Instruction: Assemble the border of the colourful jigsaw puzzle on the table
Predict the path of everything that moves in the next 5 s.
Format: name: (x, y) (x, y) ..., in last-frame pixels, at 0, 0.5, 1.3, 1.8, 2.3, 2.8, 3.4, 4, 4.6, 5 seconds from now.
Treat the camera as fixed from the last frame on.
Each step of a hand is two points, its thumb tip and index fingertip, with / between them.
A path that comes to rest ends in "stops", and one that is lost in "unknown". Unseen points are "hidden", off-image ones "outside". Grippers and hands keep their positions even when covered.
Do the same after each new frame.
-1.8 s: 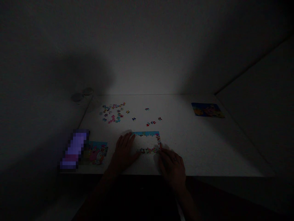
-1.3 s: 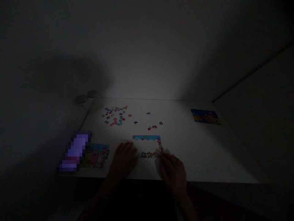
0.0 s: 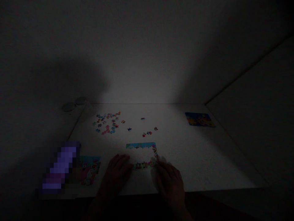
red and pink jigsaw piece: (144, 135) (144, 135) (144, 135) (144, 135) (144, 135) (144, 133) (131, 155) (128, 164) (128, 167) (129, 166)
left hand: (128, 168)/(132, 166) (128, 168)/(132, 166) (126, 169)/(132, 164) (126, 171)/(134, 166) (126, 172)/(134, 166) (126, 171)/(133, 165) (126, 170)/(130, 162) (126, 168)/(130, 160) (129, 171)/(131, 167) (129, 171)/(131, 166)
right hand: (160, 175)/(156, 167) (159, 175)/(156, 166) (159, 174)/(156, 166) (159, 174)/(156, 166) (152, 143)/(149, 139) (144, 136)/(143, 134) (134, 154)/(133, 152) (143, 175)/(139, 170) (138, 182)/(136, 171) (139, 180)/(136, 171)

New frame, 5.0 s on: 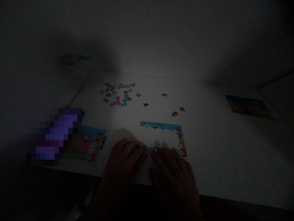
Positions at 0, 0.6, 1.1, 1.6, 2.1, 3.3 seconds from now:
right hand: (156, 168)/(152, 156) (155, 169)/(153, 155) (156, 169)/(153, 156) (154, 170)/(153, 155) (152, 175)/(150, 158) (151, 169)/(151, 153)

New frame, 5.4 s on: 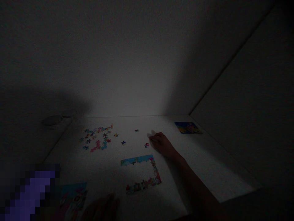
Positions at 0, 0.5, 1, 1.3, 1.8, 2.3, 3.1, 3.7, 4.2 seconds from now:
dark blue jigsaw piece: (124, 142) (124, 142) (124, 142) (124, 142) (124, 142) (124, 142) (128, 145) (127, 150) (118, 188)
dark multicoloured jigsaw piece: (151, 138) (154, 142) (155, 145) (156, 145) (154, 142) (151, 142) (147, 141) stops
right hand: (153, 141)/(149, 139) (155, 144)/(154, 143) (156, 145)/(155, 145) (156, 145)/(155, 145) (154, 144)/(153, 143) (129, 143)/(129, 139) (130, 147)/(128, 144) (127, 154)/(126, 153) (133, 188)/(131, 190)

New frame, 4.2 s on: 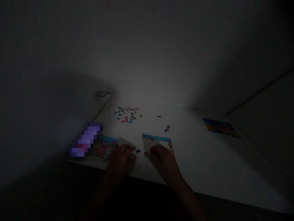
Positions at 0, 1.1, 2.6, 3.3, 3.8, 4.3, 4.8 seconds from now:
dark blue jigsaw piece: (138, 150) (143, 153) stops
left hand: (133, 156)/(135, 149) (142, 155)/(143, 153) (143, 156)/(145, 152) (139, 161)/(143, 156) (140, 161)/(146, 153) (140, 161)/(146, 153) (139, 162)/(145, 156)
right hand: (151, 153)/(148, 154) (151, 163)/(147, 157) (150, 165)/(145, 154) (171, 167)/(171, 157) (169, 167)/(168, 158) stops

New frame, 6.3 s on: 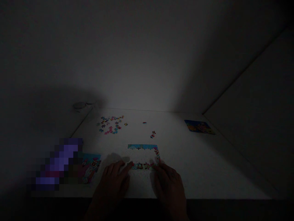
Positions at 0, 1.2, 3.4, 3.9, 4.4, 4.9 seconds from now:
left hand: (126, 176)/(132, 164) (148, 185)/(149, 170) (127, 181)/(134, 167) (128, 181)/(132, 169) stops
right hand: (157, 176)/(154, 166) (157, 177)/(153, 166) (156, 133)/(153, 132) (153, 136)/(151, 134) (153, 136)/(152, 135) (156, 133)/(156, 133)

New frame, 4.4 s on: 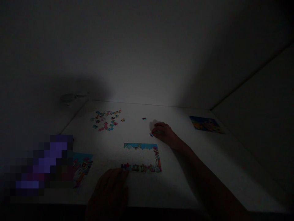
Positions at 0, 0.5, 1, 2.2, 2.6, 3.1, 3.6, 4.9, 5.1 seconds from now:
red, white and blue jigsaw piece: (152, 134) (153, 130) (145, 143) (123, 164) (123, 163) (123, 164) (123, 163) stops
right hand: (153, 134)/(152, 133) (156, 132)/(157, 131) (146, 142)/(146, 142) (124, 161)/(121, 161) (125, 161)/(121, 162) (124, 163)/(120, 162) (124, 163)/(121, 163) (155, 133)/(154, 131) (154, 134)/(153, 132)

